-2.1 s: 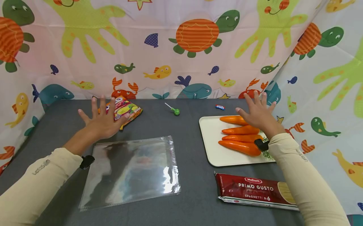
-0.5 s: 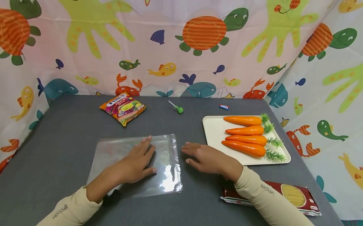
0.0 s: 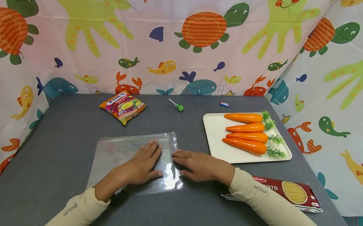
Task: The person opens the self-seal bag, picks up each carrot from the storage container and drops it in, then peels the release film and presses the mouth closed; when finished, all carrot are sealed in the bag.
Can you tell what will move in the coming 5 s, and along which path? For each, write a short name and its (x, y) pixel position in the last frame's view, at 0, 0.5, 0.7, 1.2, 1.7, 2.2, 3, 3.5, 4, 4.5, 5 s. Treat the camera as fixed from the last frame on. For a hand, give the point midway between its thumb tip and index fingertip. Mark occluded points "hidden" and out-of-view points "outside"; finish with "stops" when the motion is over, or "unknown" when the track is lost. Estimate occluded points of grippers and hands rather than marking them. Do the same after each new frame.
orange carrot with green top: (248, 146) (248, 146) (248, 146) (248, 146) (248, 146) (248, 146) (248, 146) (248, 146) (248, 146) (246, 147) (241, 144)
right hand: (178, 165) (179, 166) (179, 167) (183, 164) (189, 163) (196, 152) (244, 139) (263, 140) (262, 145) (258, 149) (255, 145)

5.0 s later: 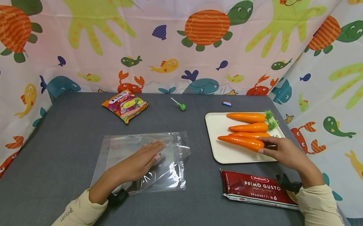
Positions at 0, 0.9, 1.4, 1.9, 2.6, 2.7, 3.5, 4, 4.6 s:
orange carrot with green top: (245, 143) (219, 142) (199, 143) (187, 148) (174, 158) (173, 158) (173, 164) stops
right hand: (258, 145) (233, 142) (213, 141) (199, 144) (186, 153) (185, 153) (188, 151) (204, 143) (231, 140)

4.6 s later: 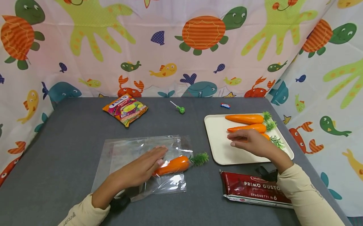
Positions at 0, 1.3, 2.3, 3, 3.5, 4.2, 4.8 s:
orange carrot with green top: (265, 136) (265, 136) (247, 139) (242, 137) (229, 135) (211, 140) (196, 144)
right hand: (230, 141) (268, 134) (262, 141) (257, 139) (243, 136) (226, 138) (210, 141)

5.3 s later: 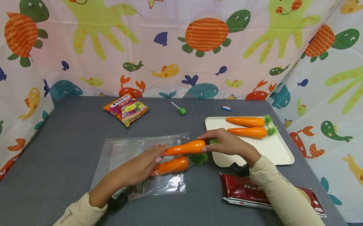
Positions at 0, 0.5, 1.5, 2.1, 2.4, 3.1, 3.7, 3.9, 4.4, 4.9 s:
orange carrot with green top: (187, 148) (178, 149) (172, 151) (171, 152) (169, 151) stops
left hand: (167, 152) (167, 150) (166, 152) (165, 151) (165, 151) (168, 150) (170, 147) (168, 131) (177, 130) (178, 134)
right hand: (200, 144) (190, 145) (182, 147) (183, 145) (191, 142) (193, 165) (192, 165) (192, 167) (189, 170) (190, 171)

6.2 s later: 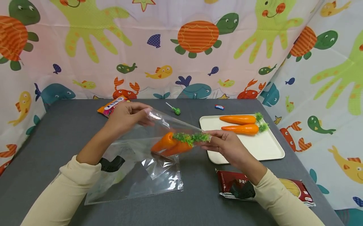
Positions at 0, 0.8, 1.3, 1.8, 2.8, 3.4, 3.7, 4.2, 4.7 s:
clear self-seal plastic bag: (161, 144) (161, 141) (159, 142) (163, 144) (166, 151) stops
orange carrot with green top: (178, 148) (176, 149) (172, 158) (170, 161) (178, 162) stops
orange carrot with green top: (164, 143) (159, 146) (155, 153) (157, 156) (163, 163) stops
left hand: (154, 112) (142, 111) (136, 115) (148, 118) (166, 123) (168, 126) stops
right hand: (205, 135) (209, 123) (212, 124) (215, 117) (184, 118) (183, 116) (183, 119) stops

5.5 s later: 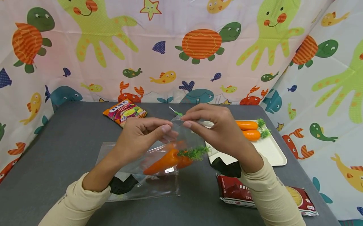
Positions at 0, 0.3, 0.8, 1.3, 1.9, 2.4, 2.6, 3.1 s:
right hand: (185, 124) (188, 123) (188, 125) (188, 120) (188, 123) (191, 119) (192, 119) (190, 124)

